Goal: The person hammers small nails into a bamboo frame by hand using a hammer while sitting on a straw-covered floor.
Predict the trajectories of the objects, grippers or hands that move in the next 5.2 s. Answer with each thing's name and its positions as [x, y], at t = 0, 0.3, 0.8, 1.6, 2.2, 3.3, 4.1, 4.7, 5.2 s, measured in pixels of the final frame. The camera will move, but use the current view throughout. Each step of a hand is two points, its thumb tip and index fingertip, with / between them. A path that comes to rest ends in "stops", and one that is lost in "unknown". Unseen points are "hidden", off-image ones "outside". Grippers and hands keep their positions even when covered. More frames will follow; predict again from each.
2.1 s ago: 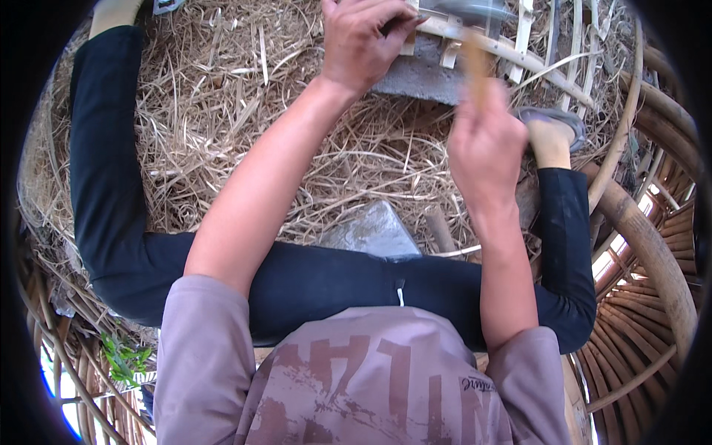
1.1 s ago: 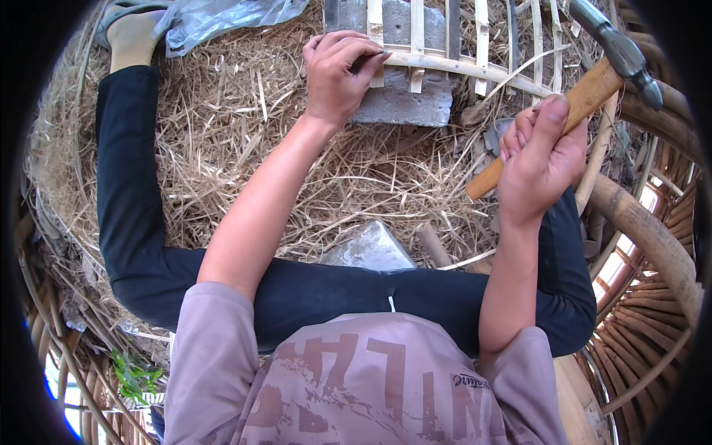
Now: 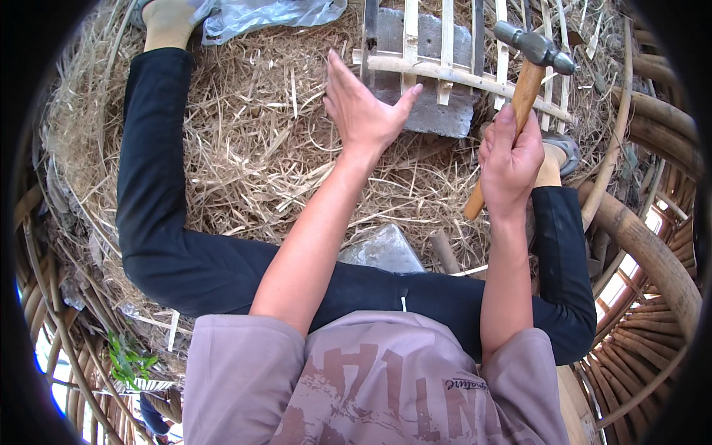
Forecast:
ball-peen hammer with wooden handle: [523, 98] [526, 99] [529, 100] [545, 99] [549, 101] [546, 97] [542, 100] [545, 100] [550, 103]
curved bamboo slat frame: [462, 31] [462, 31] [475, 17] [462, 7] outside outside outside outside outside
left hand: [418, 89]/[329, 52] [369, 32]/[317, 17] outside outside [288, 20]/[306, 24] outside [384, 38]/[329, 36] [396, 75]/[345, 72] [385, 67]/[332, 71]
right hand: [504, 104]/[491, 118] [509, 105]/[495, 118] [513, 107]/[501, 119] [533, 99]/[516, 114] [539, 100]/[522, 114] [541, 98]/[524, 109] [533, 101]/[518, 112] [537, 100]/[519, 112] [542, 102]/[527, 114]

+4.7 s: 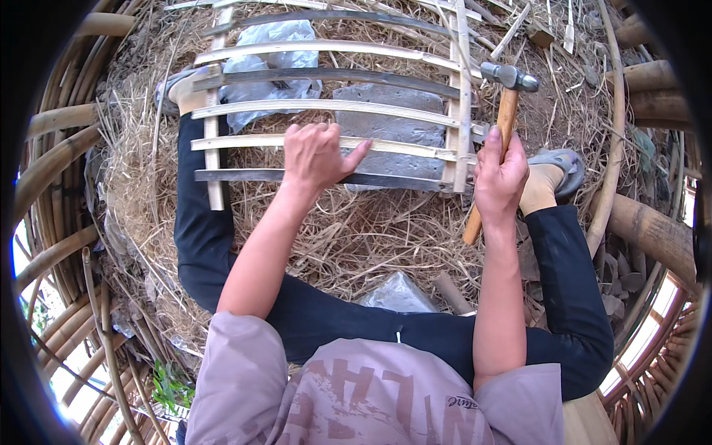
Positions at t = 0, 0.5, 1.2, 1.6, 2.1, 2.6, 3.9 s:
ball-peen hammer with wooden handle: [504, 125] [510, 126] [525, 121] [517, 125] [533, 127] [493, 148] [474, 155]
curved bamboo slat frame: [334, 78] [336, 80] [321, 74] [326, 75] [321, 75] [317, 76] [319, 82]
left hand: [369, 142]/[330, 148] [359, 138]/[320, 149] [342, 132]/[306, 146] [371, 115]/[351, 97] [428, 133]/[408, 124] [420, 128]/[408, 125] [421, 127]/[412, 122]
right hand: [493, 129]/[484, 146] [498, 129]/[491, 145] [514, 129]/[503, 148] [506, 133]/[496, 151] [522, 134]/[510, 152] [493, 168]/[498, 169] [470, 178]/[479, 169]

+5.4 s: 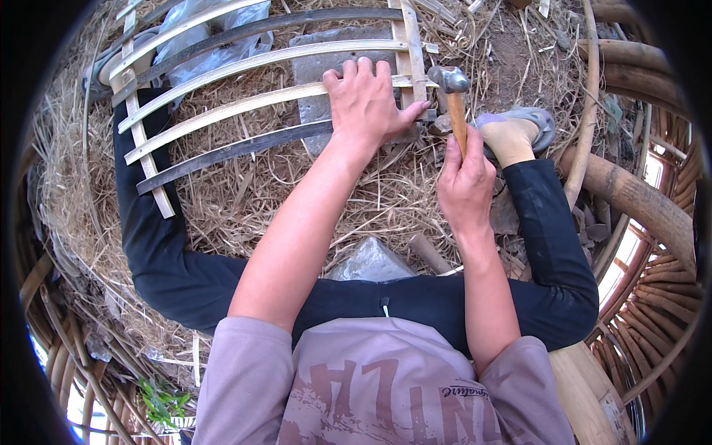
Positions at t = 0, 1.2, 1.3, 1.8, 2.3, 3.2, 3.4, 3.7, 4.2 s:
ball-peen hammer with wooden handle: [456, 116] [461, 122] [461, 122] [458, 120] [483, 145] [460, 128] [465, 129] [467, 137] [472, 139]

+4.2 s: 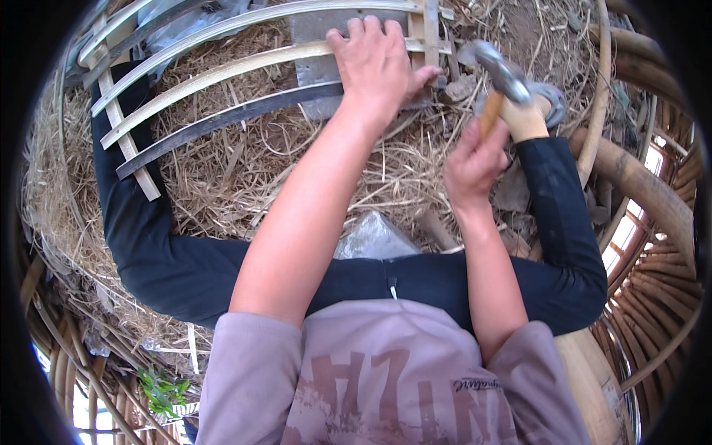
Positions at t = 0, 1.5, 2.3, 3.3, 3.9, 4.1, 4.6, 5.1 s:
ball-peen hammer with wooden handle: [491, 110] [511, 101] [492, 82] [489, 88] [482, 84] [475, 96] [480, 95] [471, 90]
left hand: [435, 73]/[385, 39] [430, 72]/[386, 39] [417, 73]/[381, 40] [414, 72]/[382, 40] [428, 74]/[385, 39] stops
right hand: [463, 113]/[472, 107] [508, 96]/[526, 102] [489, 66]/[510, 76] [487, 75]/[507, 83] [476, 105]/[479, 108] [468, 115]/[471, 122] [471, 112]/[476, 114] [462, 109]/[469, 114]

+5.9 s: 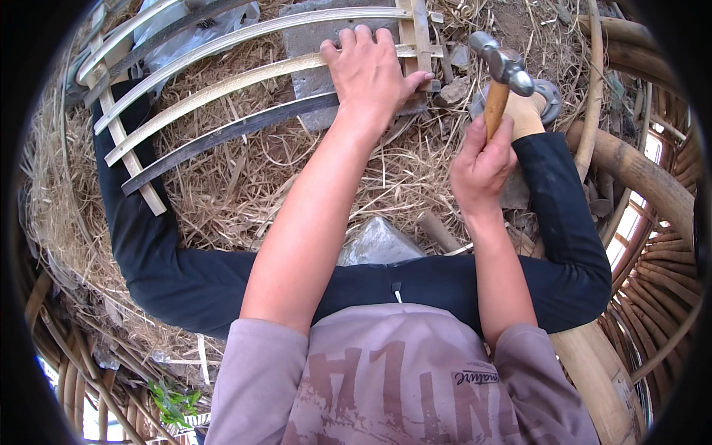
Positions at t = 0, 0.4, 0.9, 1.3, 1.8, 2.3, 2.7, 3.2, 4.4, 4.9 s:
ball-peen hammer with wooden handle: [495, 102] [485, 79] [461, 65] [461, 66] [458, 68] [453, 71] [452, 70] [453, 69] [468, 92] [476, 100]
left hand: [423, 76]/[378, 45] [419, 78]/[376, 47] [423, 78]/[378, 48] [421, 78]/[378, 48] [421, 77]/[379, 42] [420, 106]/[420, 69] [427, 112]/[423, 63] [425, 101]/[428, 51] [417, 103]/[427, 53] [417, 103]/[429, 50]
right hand: [471, 115]/[476, 117] [442, 88]/[472, 97] [427, 54]/[450, 66] [428, 50]/[450, 61] [427, 51]/[443, 64] [424, 50]/[441, 62] [422, 50]/[437, 64] [424, 51]/[435, 63] [458, 113]/[462, 115] [460, 118]/[468, 116]

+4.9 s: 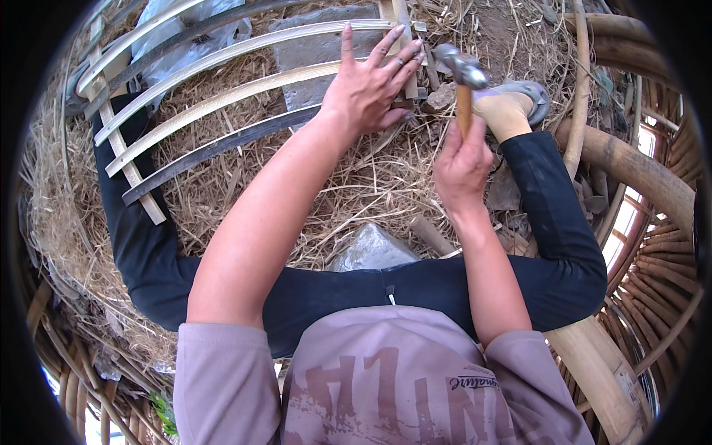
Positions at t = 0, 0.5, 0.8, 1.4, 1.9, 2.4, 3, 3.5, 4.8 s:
ball-peen hammer with wooden handle: [464, 105] [468, 105] [462, 72] [454, 73] [449, 72] [447, 73] [447, 72] [485, 88] [457, 104]
left hand: [408, 110]/[418, 58] [405, 109]/[424, 56] [404, 109]/[422, 54] [408, 110]/[421, 60] [407, 97]/[396, 66] [418, 72]/[354, 20] [415, 74]/[339, 12] [415, 78]/[339, 15] [423, 68]/[342, 6]
right hand: [448, 122]/[457, 120] [452, 120]/[458, 114] [430, 71]/[448, 82] [418, 55]/[438, 77] [414, 56]/[433, 79] [413, 55]/[431, 79] [411, 54]/[431, 77] [471, 84]/[466, 93] [437, 115]/[444, 115]

